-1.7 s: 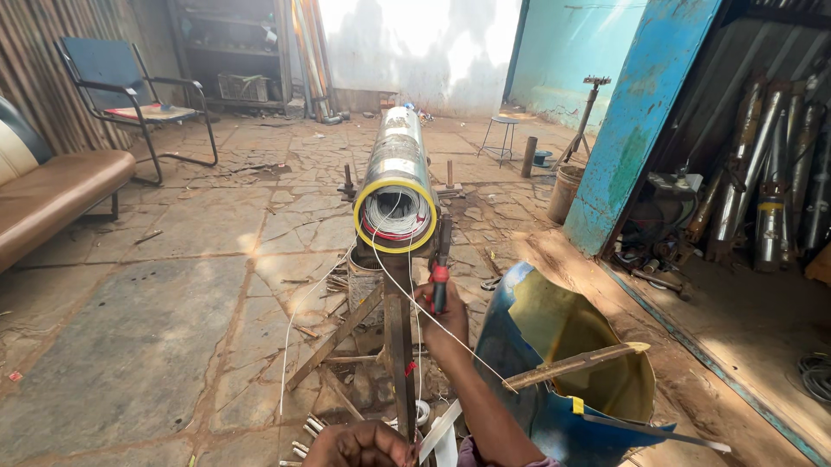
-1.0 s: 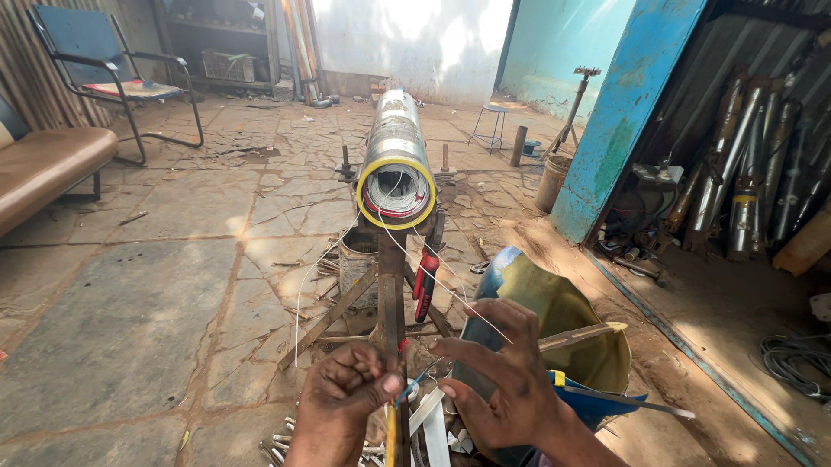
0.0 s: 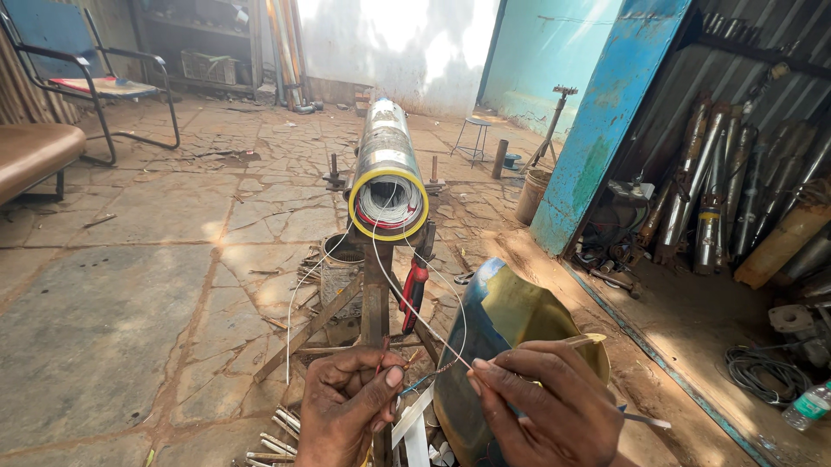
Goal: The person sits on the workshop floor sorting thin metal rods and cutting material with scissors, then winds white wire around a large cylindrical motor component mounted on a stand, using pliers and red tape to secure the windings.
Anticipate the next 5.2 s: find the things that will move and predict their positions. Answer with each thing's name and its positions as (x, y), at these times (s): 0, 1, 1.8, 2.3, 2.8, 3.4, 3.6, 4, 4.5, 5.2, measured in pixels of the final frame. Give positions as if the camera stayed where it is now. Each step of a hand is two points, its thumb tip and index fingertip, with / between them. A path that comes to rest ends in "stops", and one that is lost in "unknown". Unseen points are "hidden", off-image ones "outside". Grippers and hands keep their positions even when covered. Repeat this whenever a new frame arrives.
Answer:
yellow three-core cable: (367, 451) outside (344, 459) (344, 465) hidden hidden hidden hidden hidden hidden
white lead wire: (409, 305) (389, 304) (400, 299) (416, 301) (426, 303) (423, 301) (422, 305) (426, 308) (421, 310) (403, 332)
white lead wire: (460, 301) (463, 306) (445, 301) (448, 303) (450, 306) (452, 307) (455, 307) (453, 310) (453, 312) (419, 259)
left hand: (395, 372)/(399, 363) (412, 366)/(418, 357) (422, 363)/(426, 358) (430, 372)/(434, 367) (436, 378)/(440, 371) (433, 375)/(437, 366) (433, 375)/(436, 369) (433, 380)/(437, 376) (429, 383)/(431, 376) (381, 367)/(375, 359)
right hand: (475, 374)/(483, 361) (441, 399)/(441, 366) (457, 371)/(439, 354) (452, 375)/(470, 348) (456, 385)/(460, 382) (447, 369)/(451, 379) (461, 386)/(470, 365) (445, 375)/(448, 386) (455, 384)/(454, 371) (430, 337)/(404, 329)

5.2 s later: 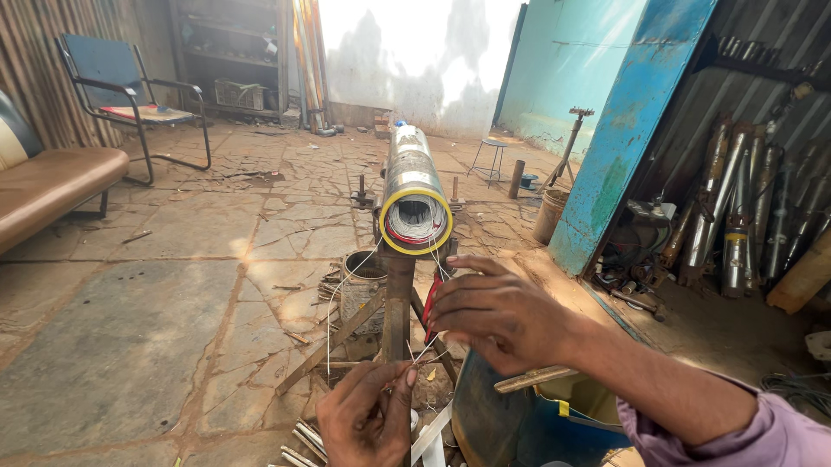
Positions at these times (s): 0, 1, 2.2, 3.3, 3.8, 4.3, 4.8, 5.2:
red and black pliers: (436, 284) (436, 284) (436, 284) (439, 289) (485, 451) (473, 414) (503, 430) (507, 425)
white lead wire: (432, 337) (432, 274) (433, 273) (438, 314) (432, 313) (433, 315) (444, 314) (442, 318)
white lead wire: (445, 272) hidden hidden (467, 312) (467, 313) (470, 311) stops
left hand: (410, 372)/(405, 364) (402, 368)/(406, 356) (404, 363)/(406, 355) (413, 372)/(410, 370) (409, 373)/(408, 378) (414, 374)/(417, 379) (429, 386)/(430, 371) (427, 397)/(432, 374)
right hand: (456, 344)/(432, 335) (428, 346)/(429, 346) (423, 362)/(424, 357) (424, 322)/(428, 315) (481, 455)/(464, 429) (499, 463)/(455, 426) outside outside

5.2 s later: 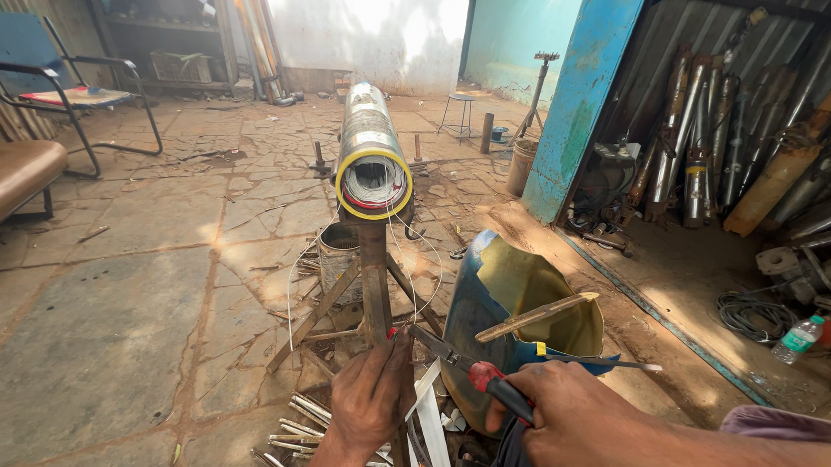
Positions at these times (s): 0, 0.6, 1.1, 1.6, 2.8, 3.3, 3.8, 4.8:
red and black pliers: (480, 374) (497, 320) (413, 234) (417, 247) (407, 247) stops
white lead wire: (409, 279) (395, 274) (374, 290) (405, 278) (444, 266) stops
white lead wire: (292, 266) (292, 266) (292, 266) (333, 278) (360, 291) (362, 291) (371, 287) (388, 290)
white lead wire: (440, 266) (438, 274) (426, 285) (440, 276) (464, 269) stops
left hand: (402, 358)/(404, 335) (395, 346)/(401, 338) (367, 368)/(365, 366) (369, 382)/(376, 369) (433, 369)/(436, 356) (432, 363)/(435, 357) (434, 363)/(440, 362) (432, 363)/(435, 356)
right hand: (535, 429)/(498, 425) (500, 368)/(475, 336) (395, 265)/(393, 256) (406, 274)/(404, 257) (464, 384)/(453, 378) (472, 371)/(454, 362) (452, 360)/(449, 346) (467, 375)/(462, 359)

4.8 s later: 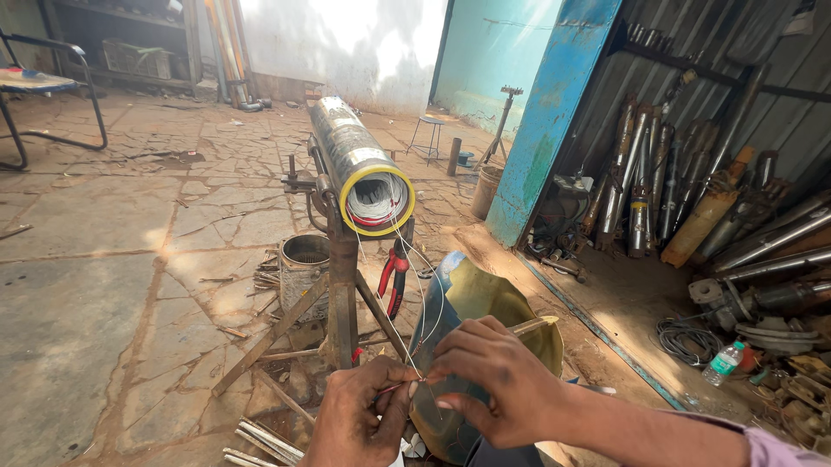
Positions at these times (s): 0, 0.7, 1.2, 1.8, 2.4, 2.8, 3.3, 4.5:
white lead wire: (422, 288) (425, 289) (421, 292) (392, 260) (368, 251) (371, 253) hidden hidden
white lead wire: (379, 305) (387, 308) (386, 310) (357, 297) (350, 308) (354, 275) (354, 258) (349, 257)
left hand: (410, 385)/(413, 377) (413, 392)/(415, 385) (408, 393)/(411, 385) (392, 400)/(381, 402) (332, 374)/(330, 375) (341, 362)/(335, 363) (331, 356)/(329, 354) (323, 354)/(323, 353)
right hand: (448, 397)/(443, 380) (456, 402)/(445, 377) (446, 403)/(442, 382) (408, 349)/(372, 343) (367, 369)/(352, 340) (380, 371)/(359, 348) (369, 349)/(360, 346) (353, 348)/(350, 342)

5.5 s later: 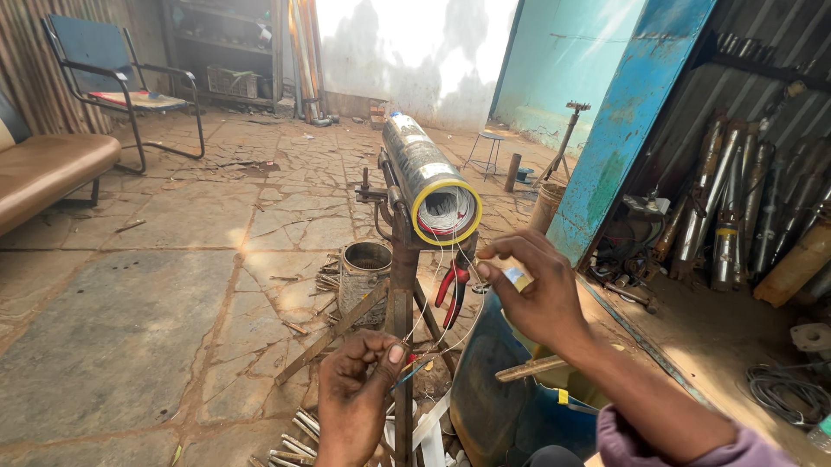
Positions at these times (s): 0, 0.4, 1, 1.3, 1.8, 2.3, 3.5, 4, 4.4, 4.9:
red and black pliers: (456, 275) (472, 264) (534, 388) (526, 391) (535, 407) (542, 422) (545, 390) (538, 397) (527, 318) (458, 283)
white lead wire: (453, 292) (460, 288) (475, 297) (474, 298) (474, 299) (484, 307) (483, 300) (475, 299) (452, 303) (459, 304)
white lead wire: (427, 301) (426, 298) (453, 302) (450, 303) (461, 305) (466, 306) (457, 309) (454, 310) (433, 307) (450, 302)
white lead wire: (483, 296) (491, 291) (503, 296) (501, 298) (502, 299) (512, 302) (512, 299) (508, 299) (493, 300) (499, 305)
left hand: (400, 350)/(400, 348) (399, 353)/(401, 348) (434, 372)/(433, 364) (433, 371)/(435, 363) (443, 372)/(439, 371) (455, 381)/(455, 373) (454, 383)/(454, 373) (451, 394)/(447, 382) (428, 401)/(419, 384) (423, 435)/(423, 415)
right hand: (476, 275)/(482, 264) (463, 283)/(462, 278) (570, 432)/(528, 401) (572, 442)/(522, 406) (586, 460)/(529, 432) outside (592, 439)/(535, 402) (582, 438)/(536, 406) (525, 362)/(505, 348) (439, 301)/(438, 285)

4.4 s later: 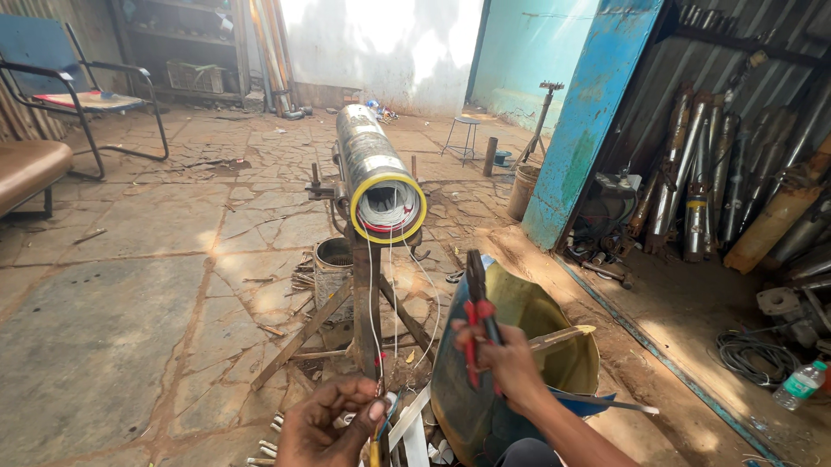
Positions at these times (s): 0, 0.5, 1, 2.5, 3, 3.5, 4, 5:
red and black pliers: (479, 313) (414, 279) (398, 283) (391, 287) stops
cylindrical motor with yellow rim: (375, 169) (375, 174) hidden (351, 196) stops
yellow three-core cable: (375, 450) (395, 441) (385, 436) stops
white lead wire: (395, 305) (403, 303) (368, 287) stops
white lead wire: (371, 311) (391, 304) (345, 296) stops
white lead wire: (438, 298) (445, 303) (405, 297) stops
left hand: (379, 406)/(371, 389) (377, 441)/(379, 419) (289, 466)/(286, 461) outside outside outside outside outside
right hand: (482, 356)/(462, 343) (397, 298)/(396, 281) (378, 325)/(376, 312) outside/(332, 462) outside/(344, 465) outside outside outside

